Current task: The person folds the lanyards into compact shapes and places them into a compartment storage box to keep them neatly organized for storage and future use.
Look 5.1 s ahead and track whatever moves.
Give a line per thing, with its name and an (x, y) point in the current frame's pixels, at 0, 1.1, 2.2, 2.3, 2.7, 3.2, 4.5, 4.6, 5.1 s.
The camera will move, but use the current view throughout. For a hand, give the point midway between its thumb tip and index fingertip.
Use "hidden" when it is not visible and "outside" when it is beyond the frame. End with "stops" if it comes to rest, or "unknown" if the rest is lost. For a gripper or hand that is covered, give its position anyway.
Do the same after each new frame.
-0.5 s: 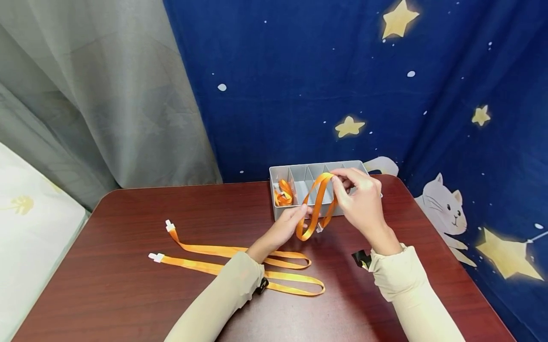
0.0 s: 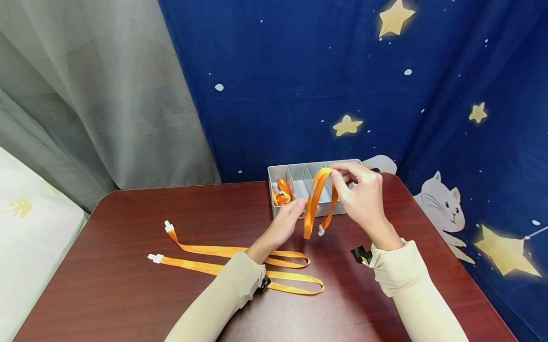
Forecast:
left hand: (307, 203) (315, 201) (311, 200) (308, 200) (312, 206) (316, 210) (319, 208) (319, 209) (318, 213)
right hand: (326, 169) (314, 174) (321, 174) (322, 174) (321, 174) (316, 177) (313, 172) stops

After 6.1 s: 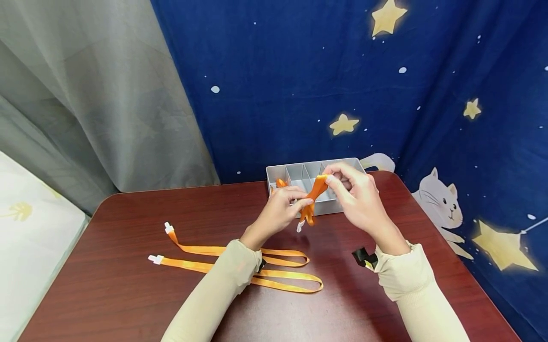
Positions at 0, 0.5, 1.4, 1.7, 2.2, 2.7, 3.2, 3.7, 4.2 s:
orange lanyard with white clip: (312, 198) (306, 197) (301, 184) (302, 183) (303, 188) (305, 193) (306, 193) (303, 192) (299, 187)
left hand: (309, 203) (301, 189) (289, 169) (293, 167) (299, 172) (306, 181) (308, 181) (306, 179) (295, 167)
right hand: (320, 178) (318, 193) (311, 201) (311, 203) (306, 192) (297, 196) (292, 209) stops

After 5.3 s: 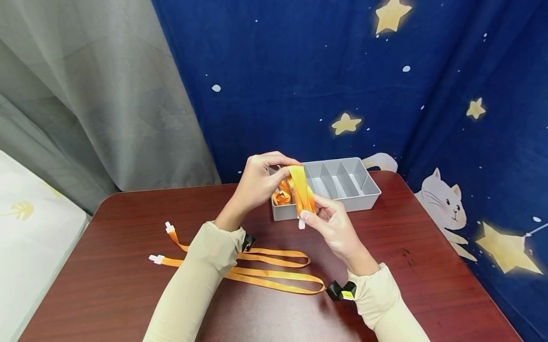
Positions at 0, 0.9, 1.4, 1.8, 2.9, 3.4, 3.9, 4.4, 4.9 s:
orange lanyard with white clip: (302, 192) (318, 189) (321, 185) (320, 184) (311, 182) (304, 178) (302, 177) (308, 179) (307, 179)
left hand: (293, 167) (302, 188) (305, 192) (305, 196) (303, 192) (301, 190) stops
right hand: (293, 206) (309, 189) (312, 183) (311, 183) (307, 188) (307, 191) (303, 192) (317, 191) (329, 194)

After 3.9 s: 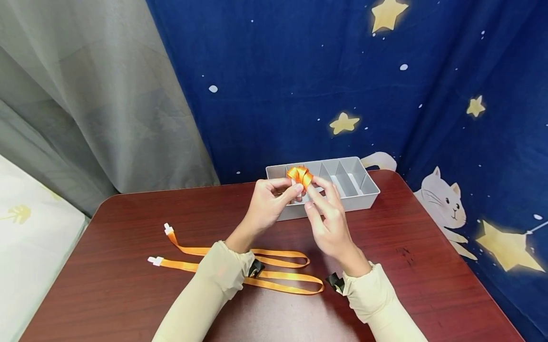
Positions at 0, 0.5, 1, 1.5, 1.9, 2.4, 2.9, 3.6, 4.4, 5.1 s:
orange lanyard with white clip: (300, 178) (305, 180) (305, 179) (307, 184) (306, 189) (310, 191) (310, 191) (307, 193) (302, 194) (301, 194)
left hand: (297, 189) (299, 188) (297, 187) (299, 189) (296, 193) (298, 192) (299, 191) (298, 194) (295, 194) (264, 238)
right hand: (301, 192) (315, 191) (327, 194) (327, 197) (328, 195) (328, 196) (328, 196) (327, 196) (328, 196) (327, 200)

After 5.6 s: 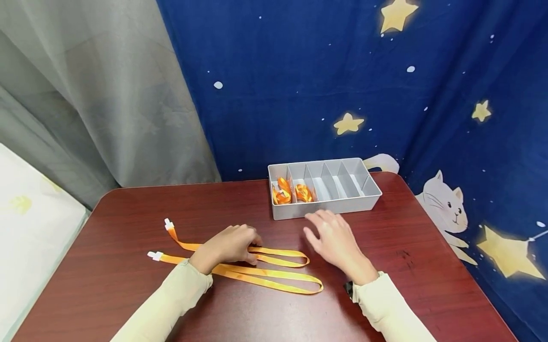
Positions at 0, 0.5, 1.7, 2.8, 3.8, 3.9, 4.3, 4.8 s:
orange lanyard with white clip: (248, 251) (244, 252) (242, 255) (244, 240) (250, 195) (254, 193) (269, 196) (279, 198)
left hand: (254, 257) (244, 257) (234, 258) (235, 243) (236, 187) (240, 184) (255, 173) (264, 165)
right hand: (301, 223) (283, 257) (287, 257) (291, 236) (281, 236) (281, 239) (282, 246) (279, 244)

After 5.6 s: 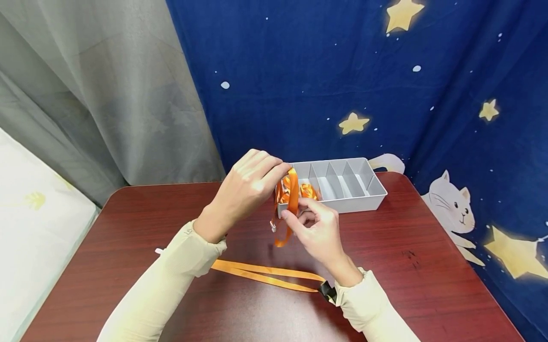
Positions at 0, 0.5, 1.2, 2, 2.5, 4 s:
left hand: (280, 165) (279, 162) (283, 159) (291, 166) (290, 165) (277, 153)
right hand: (281, 212) (287, 206) (282, 209) (277, 207) (278, 217) (275, 222)

